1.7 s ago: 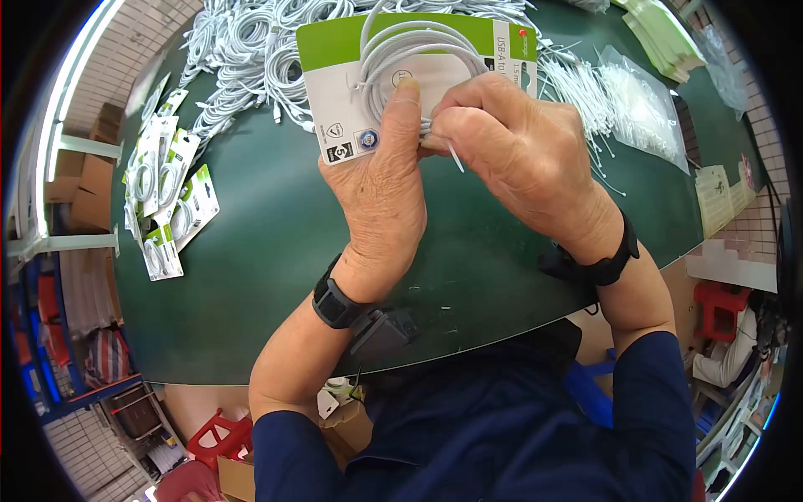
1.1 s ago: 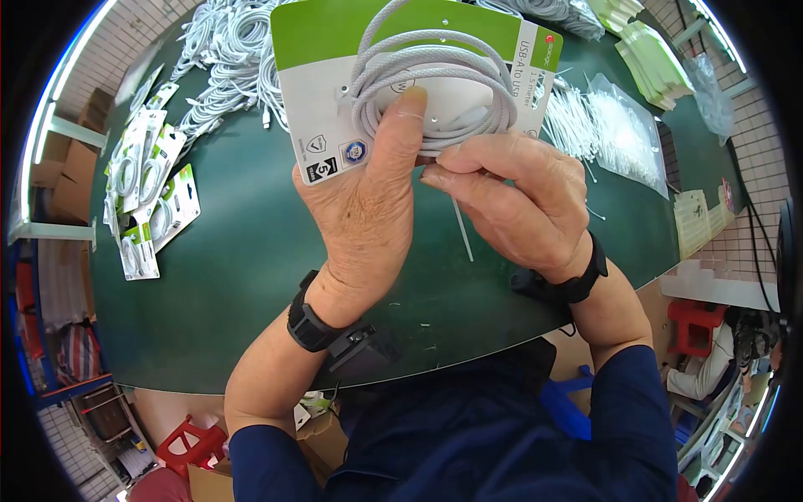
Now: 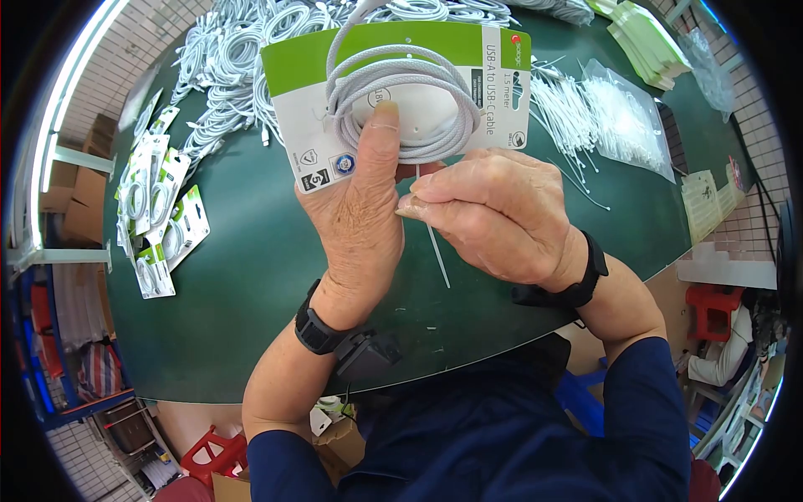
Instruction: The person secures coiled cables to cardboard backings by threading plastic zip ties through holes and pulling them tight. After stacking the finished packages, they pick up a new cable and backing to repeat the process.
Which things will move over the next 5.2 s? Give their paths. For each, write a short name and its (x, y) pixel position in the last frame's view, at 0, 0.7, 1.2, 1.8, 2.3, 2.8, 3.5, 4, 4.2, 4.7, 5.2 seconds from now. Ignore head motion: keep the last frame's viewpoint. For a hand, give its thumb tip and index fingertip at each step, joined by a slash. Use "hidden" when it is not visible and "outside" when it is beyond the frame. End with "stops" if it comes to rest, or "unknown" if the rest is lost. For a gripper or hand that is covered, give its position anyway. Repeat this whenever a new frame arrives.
green and white cardboard backing: (398, 98) (401, 101) (418, 108) (411, 99) (401, 99) (399, 98) (396, 97) (409, 103) (417, 103) stops
coiled white USB cable: (404, 104) (405, 107) (422, 114) (418, 109) (413, 111) (410, 110) (406, 110) (425, 110) stops
white plastic zip tie: (432, 235) (433, 238) (458, 119) (442, 132) (429, 153) (433, 171) (430, 170) (436, 175) (419, 170) stops
left hand: (387, 110)/(360, 79) (387, 110)/(371, 87) (415, 122)/(399, 106) (407, 121)/(404, 109) (399, 117)/(393, 102) (396, 116)/(390, 103) (393, 116)/(387, 102) (415, 133)/(410, 120) (406, 130)/(409, 125) (409, 132)/(414, 128) (409, 136)/(409, 127)
right hand: (422, 212)/(425, 208) (426, 217)/(428, 206) (435, 147)/(467, 132) (447, 162)/(423, 144) (460, 193)/(434, 181) (453, 184)/(444, 173) (451, 184)/(442, 175) (455, 163)/(440, 154) (446, 171)/(429, 159) (441, 170)/(431, 156) (437, 175)/(431, 155)

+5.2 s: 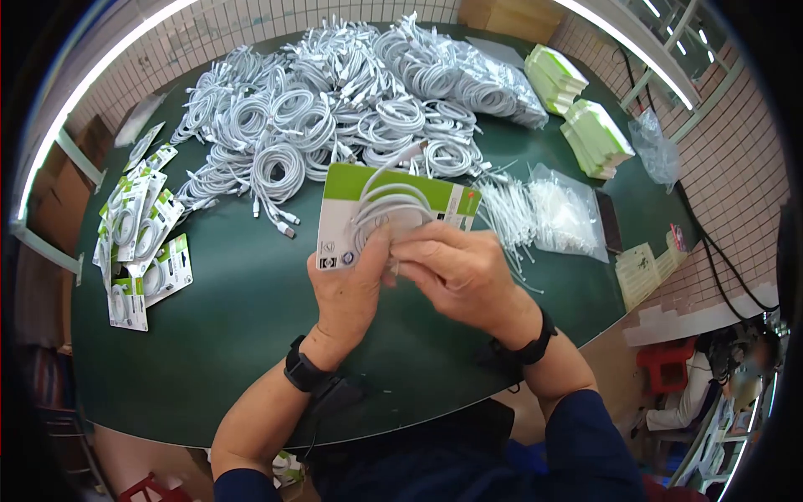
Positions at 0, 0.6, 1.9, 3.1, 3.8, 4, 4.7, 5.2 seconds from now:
green and white cardboard backing: (395, 213) (429, 243) (436, 242) (386, 208) (440, 246) (442, 254) (438, 280) (407, 276)
coiled white USB cable: (394, 216) (420, 254) (429, 235) (380, 203) (440, 252) (442, 264) (440, 293) (423, 299)
white plastic zip tie: (394, 264) (403, 288) (412, 270) hidden hidden hidden (444, 242) (445, 236)
left hand: (385, 235)/(385, 227) (411, 248)/(399, 215) (433, 257)/(417, 220) (384, 219)/(369, 197) (434, 266)/(430, 240) (437, 274)/(433, 251) (435, 302)/(434, 277) (412, 264)/(401, 264)
right hand: (403, 267)/(401, 252) (460, 254)/(444, 233) (449, 262)/(429, 246) (420, 252)/(432, 250) (450, 218)/(431, 226) (445, 259)/(421, 235) (432, 267)/(434, 267) (431, 254)/(433, 257)

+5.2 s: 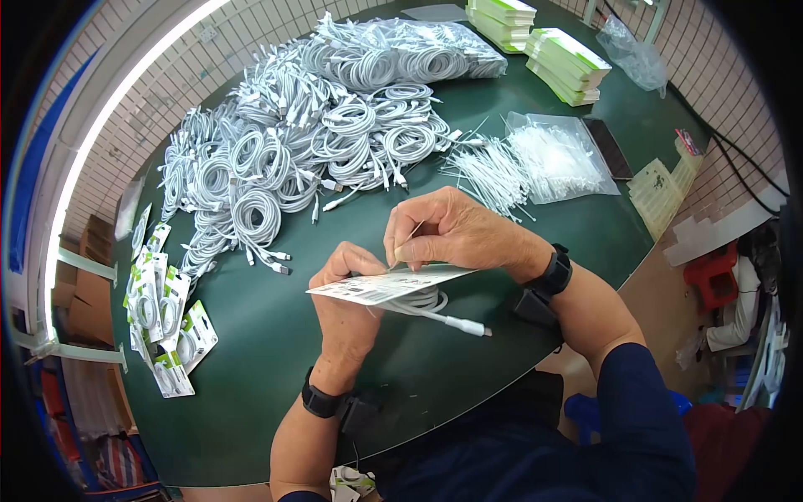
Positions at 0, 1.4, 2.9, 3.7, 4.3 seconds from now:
green and white cardboard backing: (391, 284) hidden (375, 260) stops
coiled white USB cable: (414, 302) hidden (375, 268) stops
white plastic zip tie: (410, 236) hidden (357, 242) stops

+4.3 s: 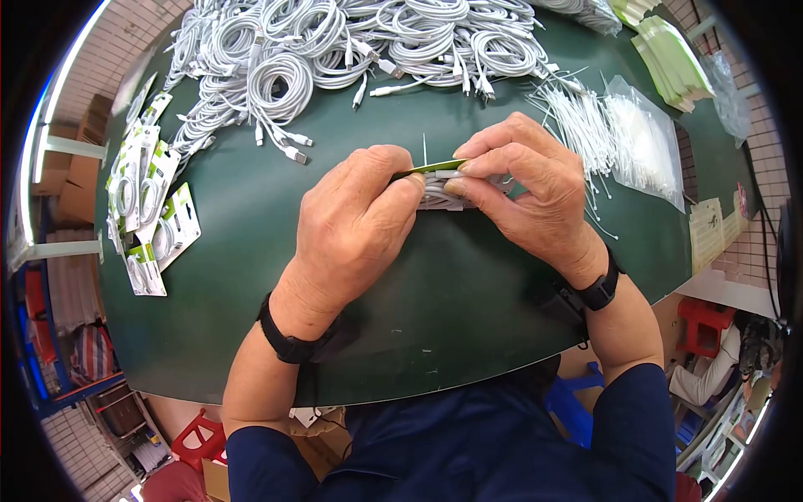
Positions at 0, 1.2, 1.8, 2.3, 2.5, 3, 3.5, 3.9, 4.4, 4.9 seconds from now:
green and white cardboard backing: (437, 182) (444, 184) (442, 163) (462, 183) (482, 201) (470, 200) (491, 221) (498, 230) stops
coiled white USB cable: (437, 192) (440, 194) (415, 178) (435, 194) (451, 209) (445, 208) (463, 227) (474, 236) stops
white plastic zip tie: (424, 151) (436, 150) (436, 152) (436, 153) (451, 165) (435, 164) (457, 182) (463, 188) (470, 195) (470, 196)
white plastic zip tie: (601, 230) (601, 230) (601, 230) (563, 211) (602, 177) (519, 133) (477, 146) (469, 162) (465, 167) (458, 174)
left hand: (399, 188)/(410, 181) (400, 190)/(413, 181) (371, 174)/(380, 165) (392, 189)/(403, 184) (405, 200)/(418, 199) (400, 204)/(410, 200) (419, 217)/(433, 218) (430, 226)/(445, 230) stops
right hand: (458, 183)/(474, 171) (465, 177)/(473, 159) (610, 213)/(618, 204) (580, 243)/(592, 241) (604, 169)/(597, 162) (514, 117)/(492, 105) (481, 94)/(471, 100) (467, 121)/(459, 117) (461, 132)/(454, 133) (449, 146)/(445, 145)

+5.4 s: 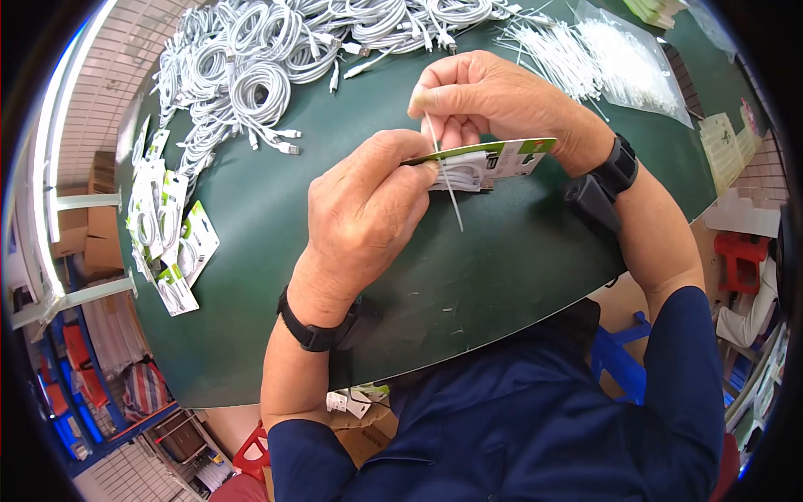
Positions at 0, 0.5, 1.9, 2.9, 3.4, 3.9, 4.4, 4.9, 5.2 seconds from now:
green and white cardboard backing: (479, 163) (484, 167) (441, 199) (453, 206) (451, 205) (439, 198) (430, 186) (406, 185) (398, 187)
coiled white USB cable: (458, 173) (461, 178) (437, 189) (449, 197) (446, 196) (434, 193) (424, 182) (403, 179) (396, 180)
white plastic zip tie: hidden hidden (455, 214) (469, 224) (466, 225) (455, 220) (448, 210) (427, 211) (420, 213)
white plastic zip tie: (443, 169) (445, 157) (410, 113) (408, 108) (397, 106) (428, 157) (407, 145) (398, 138) (395, 139)
left hand: (416, 173)/(424, 173) (414, 178)/(425, 177) (400, 176)/(404, 164) (416, 182)/(422, 170) (420, 179)/(420, 166) (413, 171)/(411, 169) (406, 162)/(408, 151) (369, 166)/(387, 146) (362, 166)/(382, 145)
right hand: (417, 108)/(422, 128) (428, 154)/(416, 143) (407, 137)/(413, 122) (402, 128)/(413, 112) (410, 126)/(398, 113) (420, 158)/(399, 157) (434, 160)/(405, 162) (419, 152)/(410, 155) (422, 151)/(417, 162)

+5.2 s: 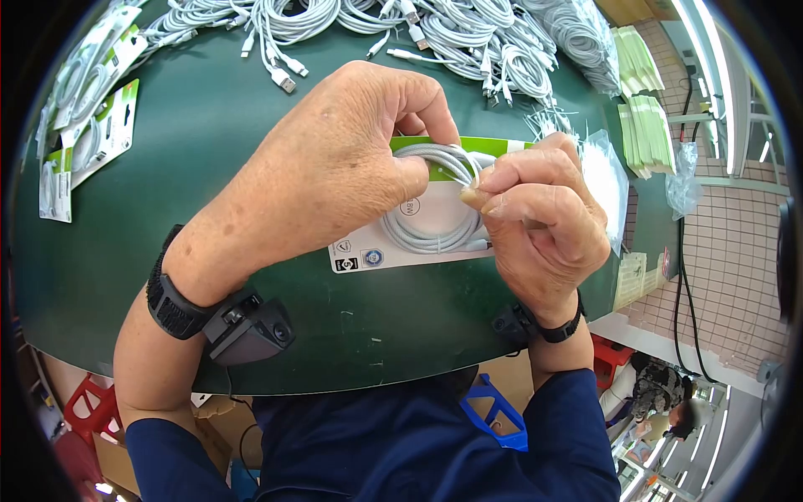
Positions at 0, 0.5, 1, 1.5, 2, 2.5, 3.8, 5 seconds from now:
green and white cardboard backing: (427, 206) (429, 206) (435, 197) (477, 197) (481, 213) (485, 241) (454, 139) (452, 183)
coiled white USB cable: (429, 198) (429, 200) (431, 190) (456, 196) (460, 210) (453, 239) (440, 151) (446, 196)
white plastic zip tie: (438, 245) (439, 244) (441, 234) (463, 250) (463, 262) hidden hidden hidden
white plastic zip tie: (468, 163) (458, 164) (442, 154) (462, 152) (463, 169) (461, 211) hidden hidden
left hand: (403, 162)/(433, 154) (405, 165)/(433, 158) (407, 154)/(432, 147) (422, 155)/(461, 141) (426, 171)/(460, 162) (422, 207)/(484, 185) (412, 132)/(447, 66) (436, 168)/(462, 117)
right hand: (477, 189)/(492, 205) (461, 192)/(471, 197) (493, 170)/(506, 158) (470, 237)/(471, 150) (544, 196)/(476, 140) (468, 161)/(479, 157) (482, 150)/(506, 131) (468, 153)/(475, 143)

